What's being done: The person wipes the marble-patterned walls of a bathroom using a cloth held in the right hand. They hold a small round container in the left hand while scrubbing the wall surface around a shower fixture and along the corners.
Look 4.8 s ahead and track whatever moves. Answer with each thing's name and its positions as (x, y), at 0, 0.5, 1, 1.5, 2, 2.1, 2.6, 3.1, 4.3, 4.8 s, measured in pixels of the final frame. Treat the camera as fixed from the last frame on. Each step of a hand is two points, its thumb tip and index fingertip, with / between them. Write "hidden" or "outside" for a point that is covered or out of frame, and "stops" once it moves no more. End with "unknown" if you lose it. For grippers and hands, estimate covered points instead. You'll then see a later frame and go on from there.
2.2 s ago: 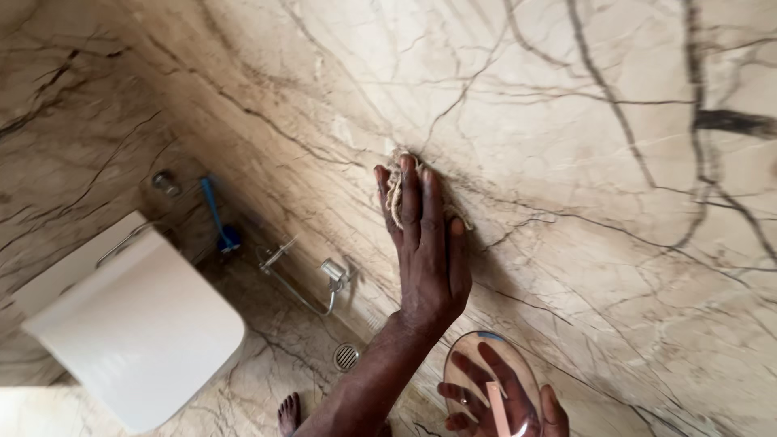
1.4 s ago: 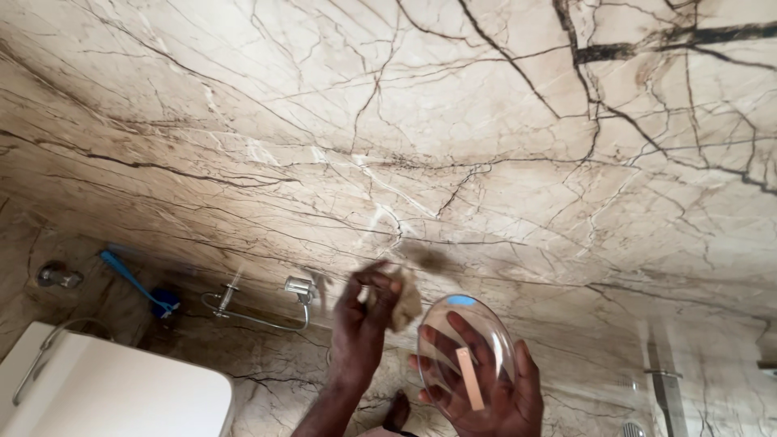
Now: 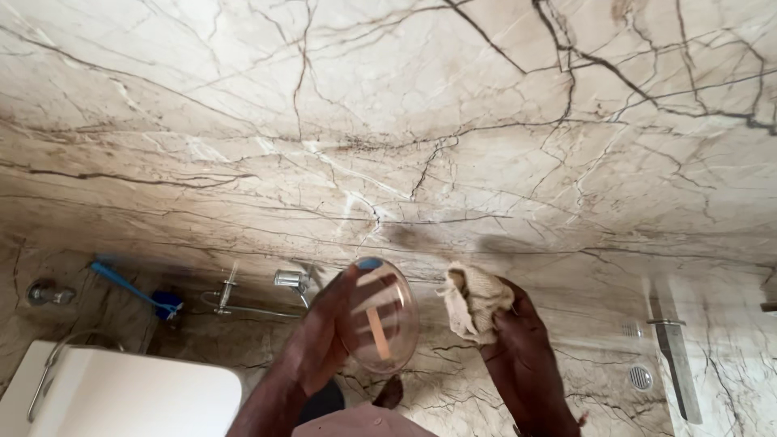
beige cloth: (475, 302) (373, 301) (354, 278) (346, 291) (387, 246) (420, 254) (470, 270) (482, 276) (517, 261) (514, 272)
clear round container: (376, 316) (378, 292) (340, 316) (344, 288) (318, 300) (320, 301) (336, 313) (335, 302) (373, 306) (386, 307)
left hand: (348, 271)/(376, 273) (355, 268)/(388, 265) (347, 254)/(379, 255) (330, 237)/(374, 260) (307, 241)/(340, 266) (312, 245)/(339, 271) (333, 253)/(359, 283) (332, 246)/(358, 273) (376, 250)/(399, 283) (388, 252)/(412, 286)
right hand: (496, 317)/(482, 284) (364, 333)/(381, 291) (340, 281)/(358, 259) (344, 312)/(360, 288) (397, 250)/(410, 245) (420, 248)/(439, 245) (454, 279)/(484, 272) (479, 267)/(488, 269) (509, 260)/(536, 259) (517, 266)/(537, 263)

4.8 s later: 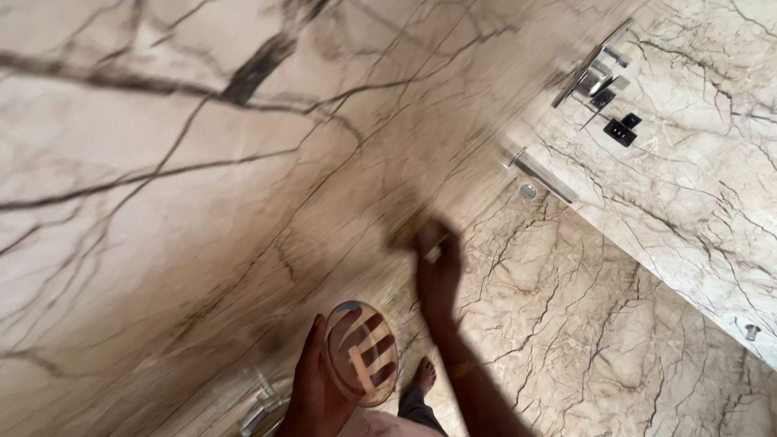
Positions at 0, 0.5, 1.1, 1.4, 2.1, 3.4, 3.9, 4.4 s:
beige cloth: (419, 233) (417, 233) (433, 207) (507, 139) (468, 182) (521, 128) (530, 112) (545, 108)
clear round container: (361, 353) (366, 334) (388, 319) (405, 299) (427, 290) (464, 261) (460, 246) (476, 223)
left hand: (318, 315)/(362, 313) (324, 304)/(361, 294) (347, 285)/(380, 285) (367, 270)/(397, 264) (387, 259)/(417, 259) (433, 226)/(460, 233) (438, 210)/(461, 225) (455, 190)/(473, 208)
right hand: (417, 228)/(427, 211) (411, 232)/(430, 210) (429, 215)/(443, 196) (504, 139)/(521, 123) (458, 191)/(472, 167) (512, 137)/(522, 122) (529, 118)/(538, 109) (540, 114)/(547, 100)

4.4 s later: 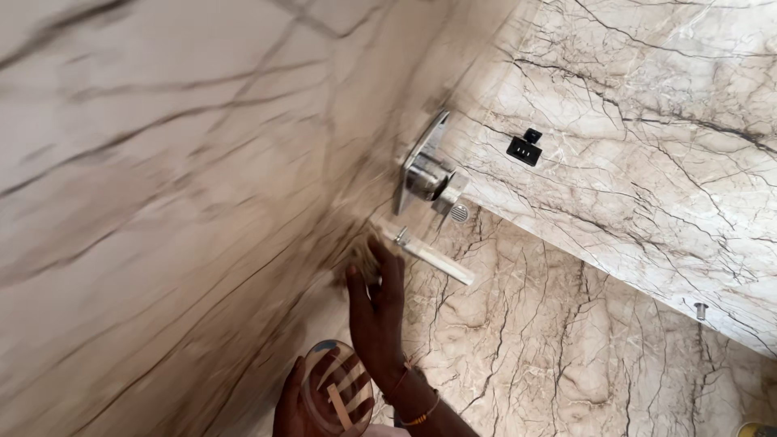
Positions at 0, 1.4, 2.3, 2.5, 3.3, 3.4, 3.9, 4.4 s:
beige cloth: (364, 257) (391, 236) (398, 194) (397, 212) (444, 161) (451, 137) (449, 151) (456, 136)
clear round container: (336, 388) (355, 355) (360, 346) (372, 344) (378, 341) (387, 335) (396, 320) (399, 308)
left hand: (298, 355)/(337, 358) (324, 320)/(355, 323) (324, 314)/(358, 315) (333, 314)/(366, 314) (347, 303)/(376, 307) (355, 299)/(383, 303) (357, 290)/(388, 294) (366, 275)/(396, 279)
right hand: (356, 271)/(368, 242) (385, 244)/(397, 227) (387, 215)/(396, 192) (384, 228)/(395, 205) (439, 158)/(440, 149) (450, 136)/(452, 126) (439, 147)/(444, 143) (448, 134)/(451, 126)

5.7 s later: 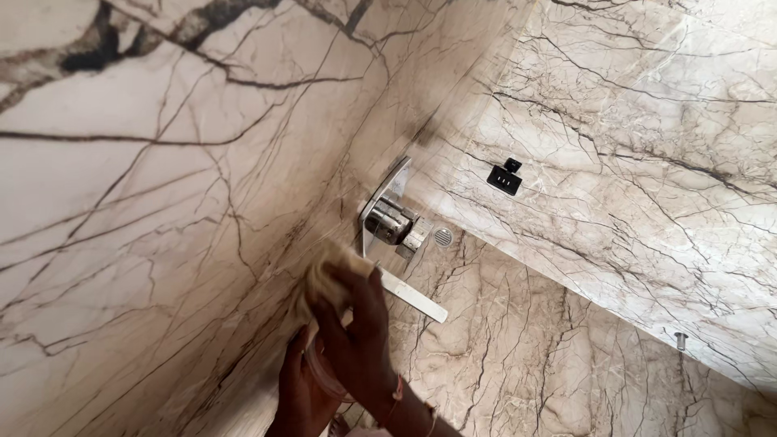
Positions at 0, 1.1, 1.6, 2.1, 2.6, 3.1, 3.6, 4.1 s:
beige cloth: (330, 279) hidden (420, 192) (445, 142) (463, 117) (456, 118) (453, 111) (448, 128)
clear round container: (323, 364) (355, 366) (425, 310) (452, 271) (466, 218) (462, 212) (452, 202) (444, 209)
left hand: (302, 326)/(348, 316) (326, 339)/(355, 345) (393, 286)/(413, 291) (420, 253)/(433, 260) (438, 199)/(445, 206) (435, 195)/(440, 196) (424, 193)/(428, 187) (420, 212)/(417, 203)
right hand: (315, 296)/(328, 269) (391, 252)/(392, 246) (417, 194)/(417, 186) (442, 139)/(444, 132) (457, 109)/(465, 97) (448, 115)/(452, 102) (437, 127)/(452, 98) (441, 135)/(448, 108)

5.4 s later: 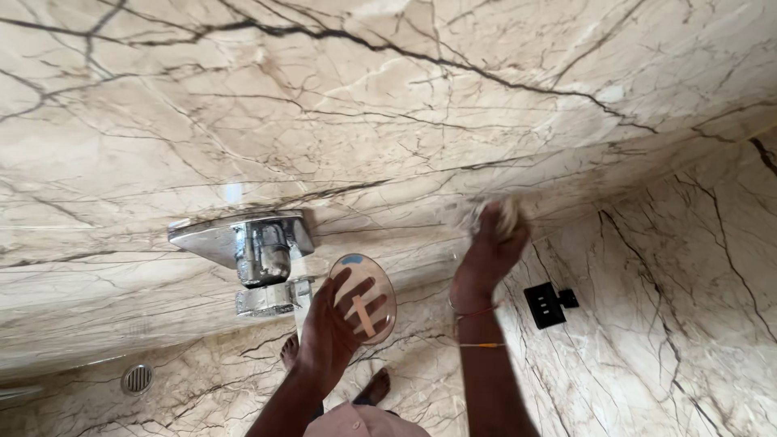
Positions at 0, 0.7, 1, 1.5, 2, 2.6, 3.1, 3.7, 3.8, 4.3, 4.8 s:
beige cloth: (497, 220) (408, 243) (415, 251) (371, 290) (368, 289) (420, 233) (425, 209) (555, 151) (540, 183) (558, 182) (523, 193)
clear round container: (362, 300) (359, 314) (372, 309) (363, 305) (363, 301) (375, 304) (384, 293) (384, 279) (385, 281) (383, 280) (391, 278)
left hand: (325, 284)/(349, 272) (328, 295)/(348, 285) (340, 288)/(360, 275) (343, 283)/(374, 278) (334, 286)/(358, 267) (345, 285)/(359, 262) (355, 268)/(374, 256) (350, 261)/(370, 246) (352, 261)/(372, 245) (349, 261)/(370, 248) (356, 254)/(378, 248)
right hand: (495, 207)/(507, 205) (415, 229)/(428, 224) (421, 253)/(426, 231) (359, 310)/(368, 272) (357, 316)/(360, 285) (409, 231)/(429, 211) (417, 209)/(447, 189) (523, 159)/(548, 148) (531, 164)/(552, 161) (544, 171)/(565, 166) (529, 177)/(542, 173)

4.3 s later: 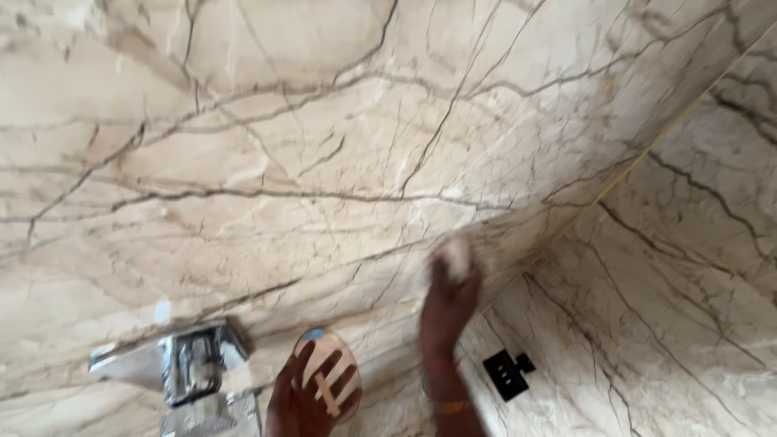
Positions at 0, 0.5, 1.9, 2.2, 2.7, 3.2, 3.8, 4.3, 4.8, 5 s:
beige cloth: (454, 257) (428, 270) (447, 264) (381, 274) (396, 287) (450, 267) (531, 223) (556, 219) (558, 222) (560, 232)
clear round container: (327, 375) (333, 371) (320, 387) (326, 390) (333, 392) (374, 363) (409, 350) (458, 340) (473, 336) (485, 329)
left hand: (289, 361)/(312, 344) (295, 352)/(319, 342) (285, 366)/(308, 354) (292, 368)/(318, 355) (299, 367)/(322, 359) (349, 329)/(369, 334) (386, 317)/(402, 323) (437, 310)/(447, 314) (454, 308)/(461, 311) (467, 297)/(476, 304)
right hand: (439, 250)/(459, 244) (426, 258)/(442, 252) (443, 251)/(457, 249) (364, 284)/(385, 265) (377, 291)/(401, 272) (431, 269)/(455, 266) (518, 225)/(533, 222) (546, 221)/(554, 218) (549, 226)/(555, 225) (554, 229)/(580, 233)

